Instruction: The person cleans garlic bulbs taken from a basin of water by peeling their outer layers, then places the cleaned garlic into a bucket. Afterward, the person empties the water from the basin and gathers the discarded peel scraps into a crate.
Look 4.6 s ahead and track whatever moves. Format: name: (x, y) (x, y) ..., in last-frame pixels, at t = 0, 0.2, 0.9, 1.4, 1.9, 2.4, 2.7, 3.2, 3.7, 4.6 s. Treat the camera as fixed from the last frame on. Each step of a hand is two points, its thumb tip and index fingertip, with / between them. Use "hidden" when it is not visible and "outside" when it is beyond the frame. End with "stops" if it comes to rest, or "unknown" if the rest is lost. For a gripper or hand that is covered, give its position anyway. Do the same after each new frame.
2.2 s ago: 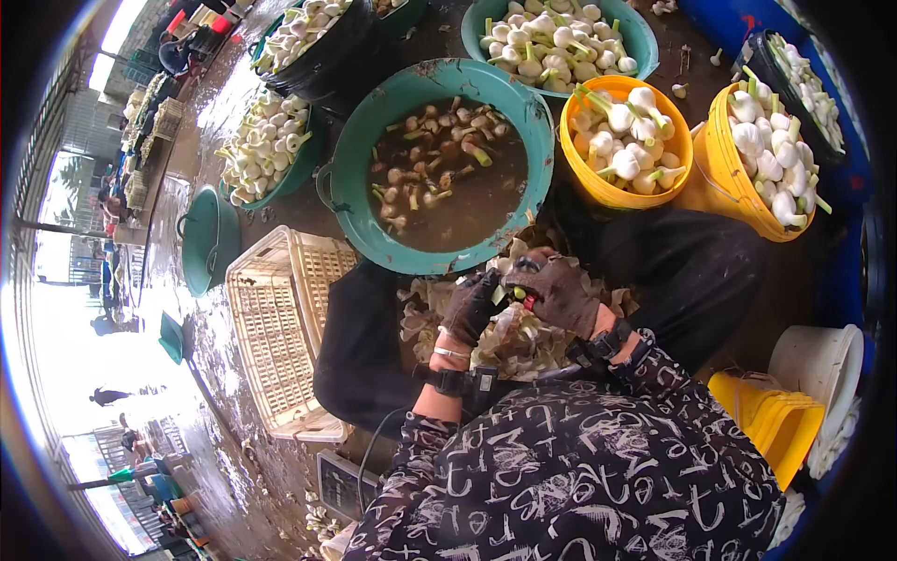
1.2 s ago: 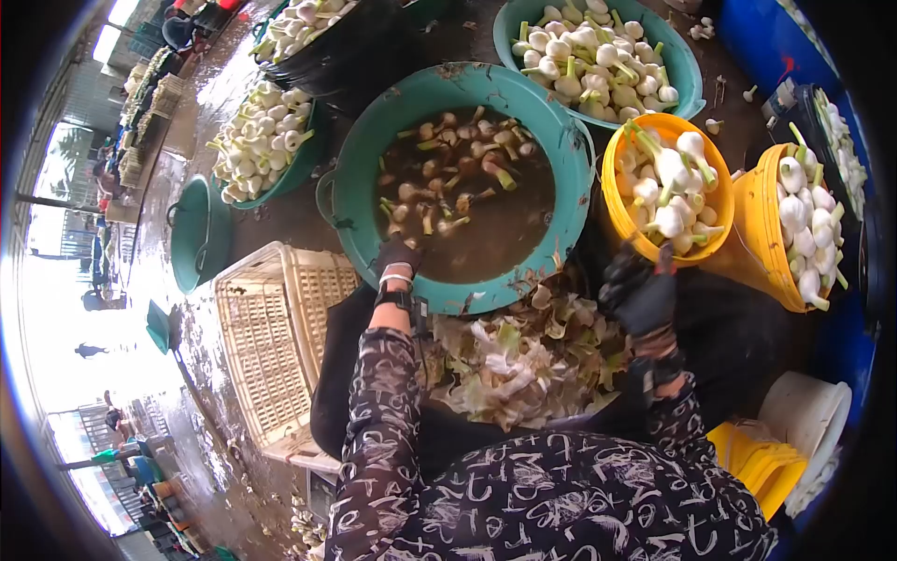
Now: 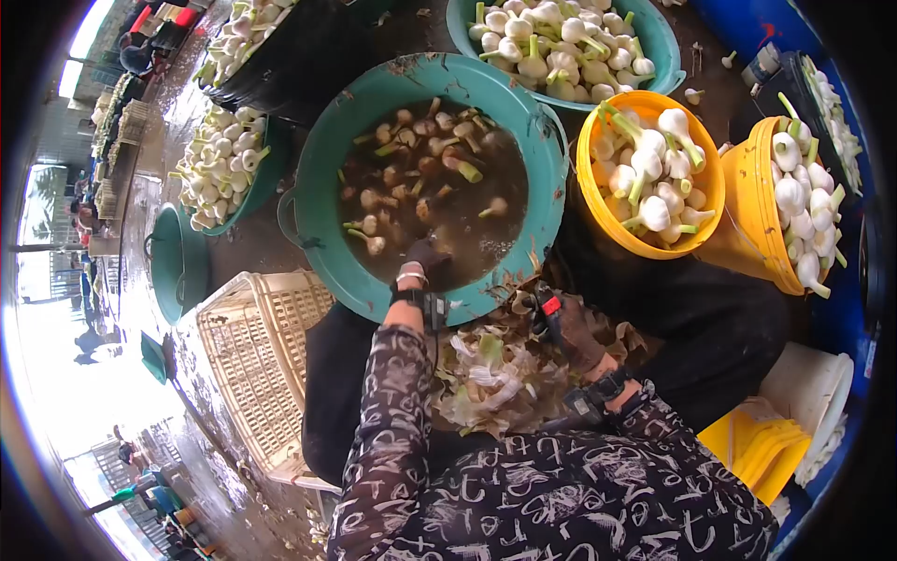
small knife with red band: (551, 306) (551, 304) (582, 359) (551, 378) (579, 331) (551, 350) (562, 345) (568, 383) (570, 342) (574, 329)
garlic bulb: hidden (501, 287) (548, 359) (542, 359) (551, 336) (527, 363) (531, 358) (539, 371) (538, 357) (544, 344)
left hand: (452, 254)/(439, 241) (513, 303)/(501, 280) (556, 364)/(537, 326) (524, 361)/(523, 343) (555, 432)/(557, 413) (540, 375)/(527, 348) (539, 372)/(528, 343) (506, 364)/(515, 358) (533, 372)/(521, 352) (538, 431)/(534, 422)
right hand: (543, 292)/(531, 304) (539, 301)/(541, 302) (564, 377)/(559, 347) (539, 379)/(538, 347) (580, 332)/(552, 320) (542, 346)/(543, 349) (553, 346)/(531, 349) (550, 391)/(533, 361) (552, 344)/(531, 347) (551, 352)/(541, 327)

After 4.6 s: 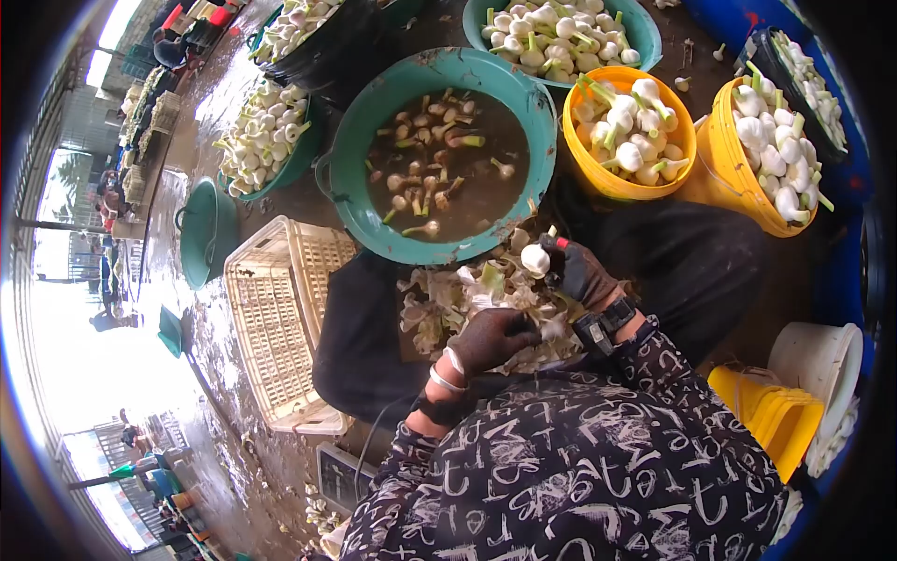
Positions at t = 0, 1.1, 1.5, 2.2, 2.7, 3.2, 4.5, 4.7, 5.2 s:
small knife with red band: (561, 244) (573, 219) (550, 245) (554, 272) (540, 273) (577, 239) (540, 256) (555, 249) (543, 278)
garlic bulb: (505, 170) (526, 167) (525, 233) (535, 262) (509, 262) (556, 247) hidden hidden hidden
garlic bulb: (430, 227) (430, 227) (430, 227) (430, 227) (430, 227) (430, 227) (514, 261) (525, 258) (532, 268)
left hand: (531, 337)/(528, 331) (533, 181)/(527, 172) (539, 250)/(529, 232) (521, 267)/(521, 252) (505, 266)/(507, 258) (446, 289)/(452, 282) (529, 273)/(516, 252) (536, 276)/(524, 253) (519, 280)/(516, 273)
right hand: (542, 263)/(533, 244) (566, 204)/(558, 209) (542, 233)/(543, 238) (537, 266)/(528, 250) (531, 274)/(525, 260) (566, 238)/(553, 250) (529, 253)/(529, 253) (540, 256)/(534, 252) (531, 276)/(524, 260)

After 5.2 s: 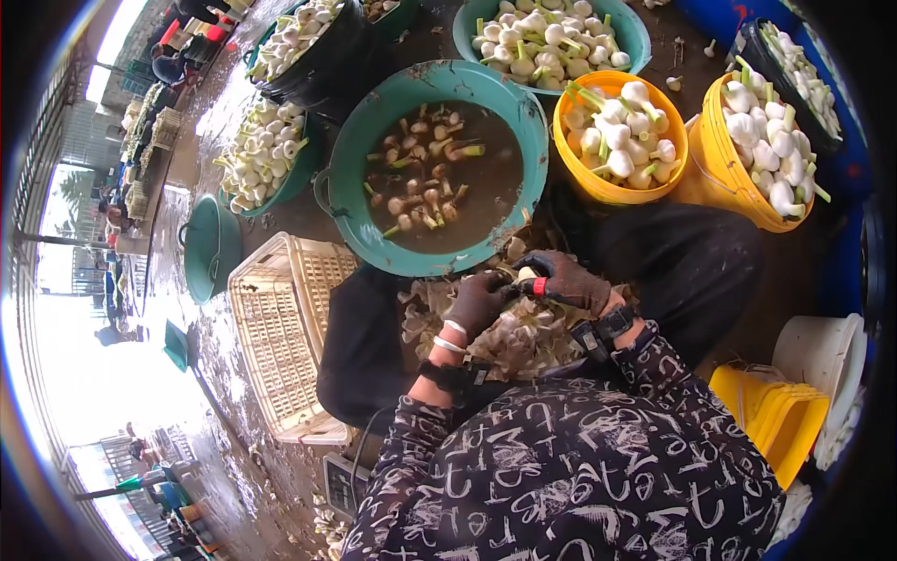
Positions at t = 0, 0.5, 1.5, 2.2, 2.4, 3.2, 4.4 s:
small knife with red band: (537, 286) (526, 290) (585, 204) (530, 250) (542, 256) (548, 267) (540, 257)
garlic bulb: (527, 276) (511, 274) (674, 135) stops
left hand: (514, 289)/(511, 282) (507, 296)/(507, 277) (468, 213)/(447, 202) (518, 271)/(505, 239) (518, 284)/(506, 255) (497, 287)/(495, 269) (512, 263)/(501, 258)
right hand: (525, 285)/(518, 270) (519, 288)/(504, 270) (582, 183)/(551, 196) (523, 247)/(528, 252) (529, 253)/(528, 261) (530, 264)/(508, 247) (528, 246)/(529, 253)

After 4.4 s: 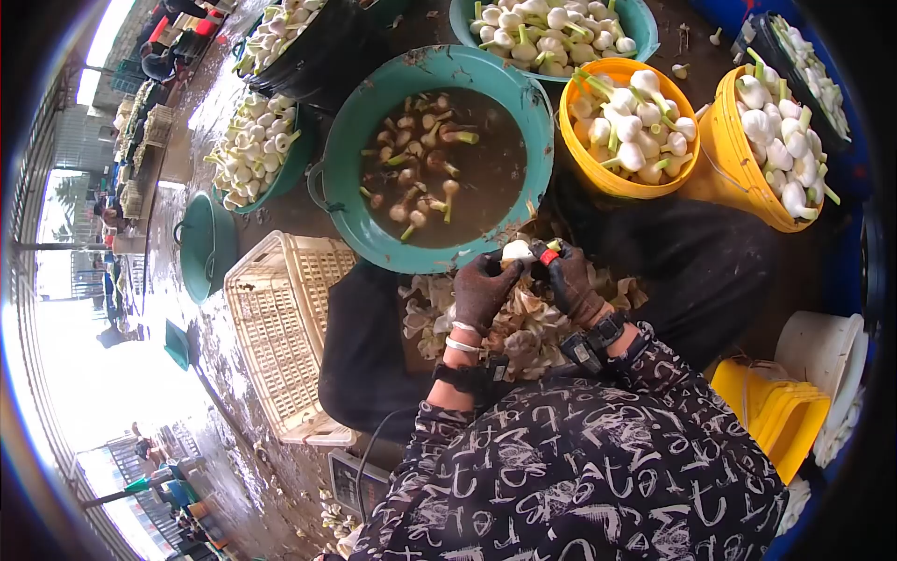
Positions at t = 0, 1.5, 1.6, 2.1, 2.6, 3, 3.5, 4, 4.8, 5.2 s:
small knife with red band: (548, 257) (535, 269) (533, 277) (536, 287) (538, 282) (553, 267) (554, 256) (558, 255) (564, 253) (605, 141)
garlic bulb: (516, 255) (534, 291) (534, 297) (521, 277) (525, 285) (532, 269) (532, 271) (531, 274) (532, 248) (585, 99)
left hand: (518, 263)/(506, 257) (520, 308)/(509, 298) (517, 312)/(506, 303) (540, 375)/(537, 362) (513, 319)/(506, 320) (514, 324)/(516, 339) (527, 290)/(534, 302) (512, 308)/(505, 295) (561, 348)/(550, 345) (511, 281)/(500, 268)
right hand: (536, 245)/(536, 252) (524, 307)/(521, 278) (521, 319)/(515, 289) (509, 329)/(505, 294) (510, 323)/(509, 296) (525, 299)/(523, 282) (543, 252)/(530, 265) (513, 313)/(517, 281) (556, 244)/(552, 246) (604, 129)/(608, 113)

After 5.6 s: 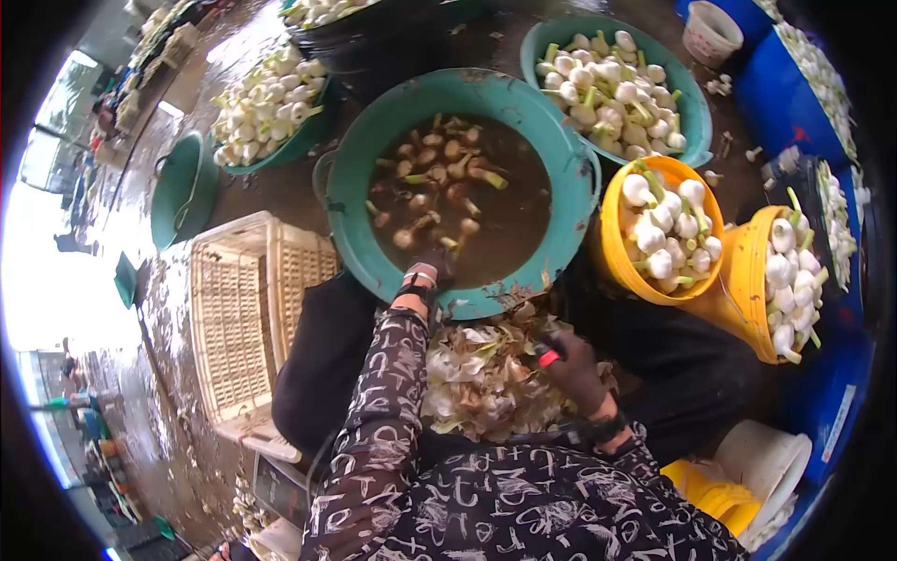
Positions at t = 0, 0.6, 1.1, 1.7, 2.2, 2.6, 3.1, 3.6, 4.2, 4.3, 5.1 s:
small knife with red band: (548, 358) (578, 337) (556, 387) (551, 383) (531, 427) (577, 350) (663, 285) (650, 195) (674, 174) (621, 252) (542, 377)
garlic bulb: hidden (524, 346) (523, 386) (533, 397) (513, 399) (548, 358) (637, 284) (641, 194) hidden hidden hidden
garlic bulb: hidden (458, 247) (458, 247) (458, 247) (458, 247) (458, 247) (458, 247) (458, 247) (458, 247) (466, 249) (504, 378)
left hand: (453, 276)/(445, 252) (531, 360)/(519, 335) (539, 404)/(525, 369) (525, 410)/(523, 389) (498, 402)/(499, 386) (487, 441)/(493, 430) (520, 403)/(505, 378) (515, 385)/(500, 370) (468, 248)/(455, 223) (467, 246)/(467, 231) (519, 388)/(509, 362)
right hand: (543, 347)/(547, 339) (575, 331)/(549, 344) (544, 380)/(541, 379) (538, 387)/(534, 387) (528, 417)/(520, 395) (563, 349)/(544, 352) (662, 272)/(656, 267) (645, 190)/(663, 174) (664, 168)/(670, 150) (601, 246)/(599, 238) (531, 369)/(517, 382)

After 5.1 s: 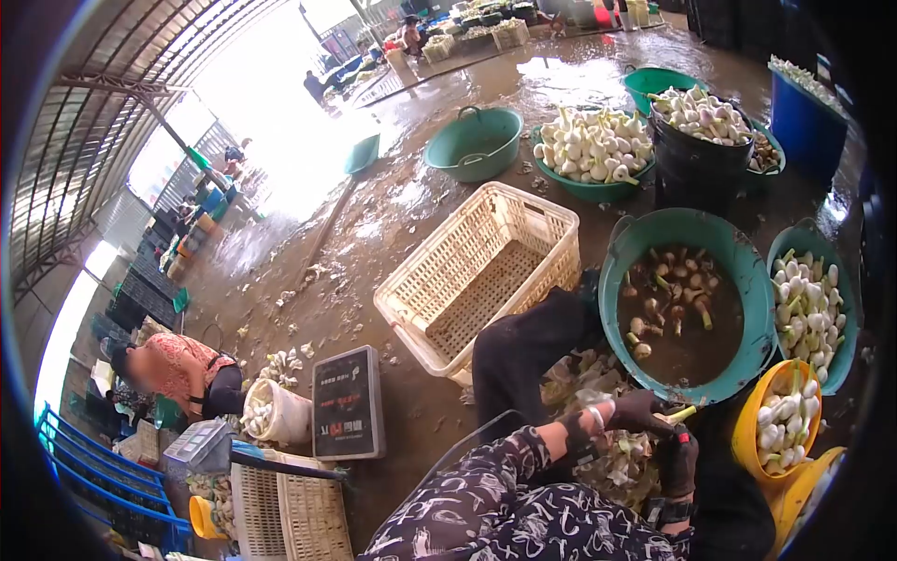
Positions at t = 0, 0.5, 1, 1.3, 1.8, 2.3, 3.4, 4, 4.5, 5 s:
small knife with red band: (683, 438) (677, 451) (656, 456) (700, 436) (713, 431) (789, 401) (693, 444) (671, 457) (696, 439) (698, 437)
garlic bulb: (664, 421) (662, 452) (645, 437) (682, 428) (706, 421) (799, 389) hidden hidden hidden hidden
left hand: (667, 433)/(667, 419) (654, 449)/(655, 445) (633, 431)/(648, 421) (644, 446)/(648, 444) (649, 378)/(644, 361) (653, 368)/(652, 348) (677, 447)/(681, 428) (659, 437)/(662, 430) (659, 441)/(666, 410) (645, 462)/(653, 460)
right hand: (682, 426)/(665, 432) (674, 442)/(659, 450) (656, 452)/(664, 428) (702, 431)/(692, 426) (712, 425)/(714, 421) (793, 393)/(800, 384) (690, 438)/(678, 434) (661, 451)/(677, 427) (694, 428)/(679, 429) (694, 426)/(680, 425)

